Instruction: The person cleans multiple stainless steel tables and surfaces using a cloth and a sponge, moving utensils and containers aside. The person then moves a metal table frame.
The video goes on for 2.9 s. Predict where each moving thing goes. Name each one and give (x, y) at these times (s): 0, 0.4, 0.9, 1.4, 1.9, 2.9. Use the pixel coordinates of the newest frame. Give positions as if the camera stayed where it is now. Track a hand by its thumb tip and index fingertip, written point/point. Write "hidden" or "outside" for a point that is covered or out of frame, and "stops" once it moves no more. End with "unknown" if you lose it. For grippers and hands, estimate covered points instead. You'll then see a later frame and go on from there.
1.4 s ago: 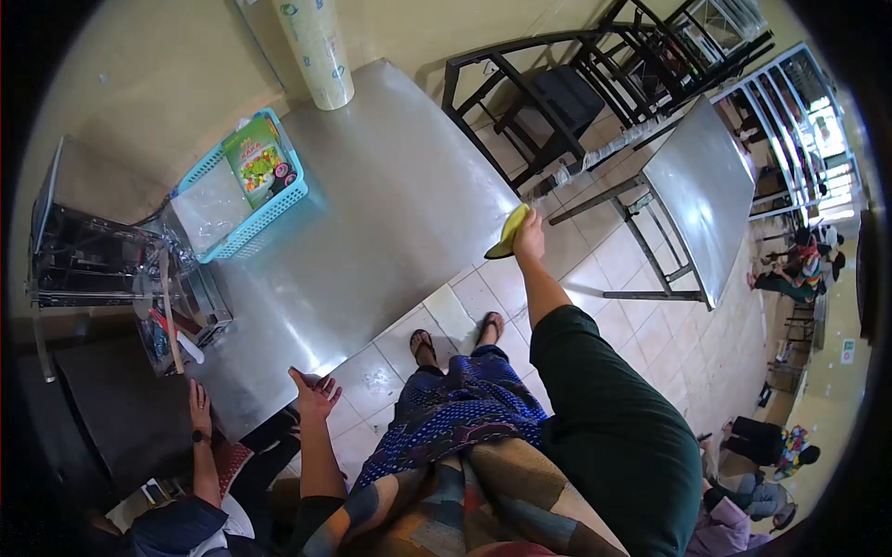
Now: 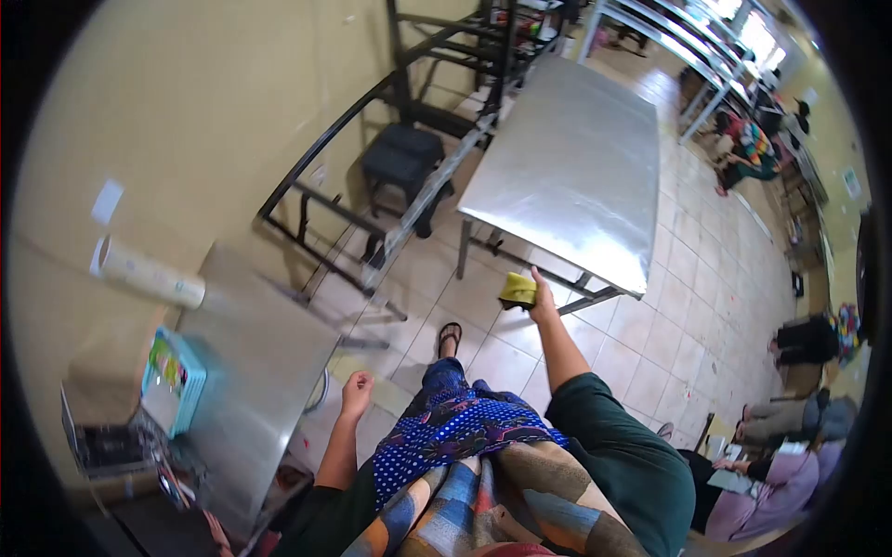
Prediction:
yellow-green sponge: (519, 290) (540, 247) (673, 262) (668, 245) (695, 233) (510, 135)
stainless steel table: (571, 170) (578, 155) (633, 169) (670, 143) (652, 113) (503, 35)
black metal table frame: (365, 192) (365, 192) (371, 170) (376, 193) (402, 215) (442, 239)
left hand: (373, 380)/(367, 374) (392, 266)/(373, 235) (418, 246)/(393, 221) (476, 238)/(450, 226) (512, 210)/(489, 220) (534, 190)/(524, 208)
right hand: (534, 269)/(521, 276) (567, 242)/(550, 239) (686, 255)/(692, 258) (668, 230)/(670, 217) (693, 220)/(696, 195) (492, 124)/(499, 135)

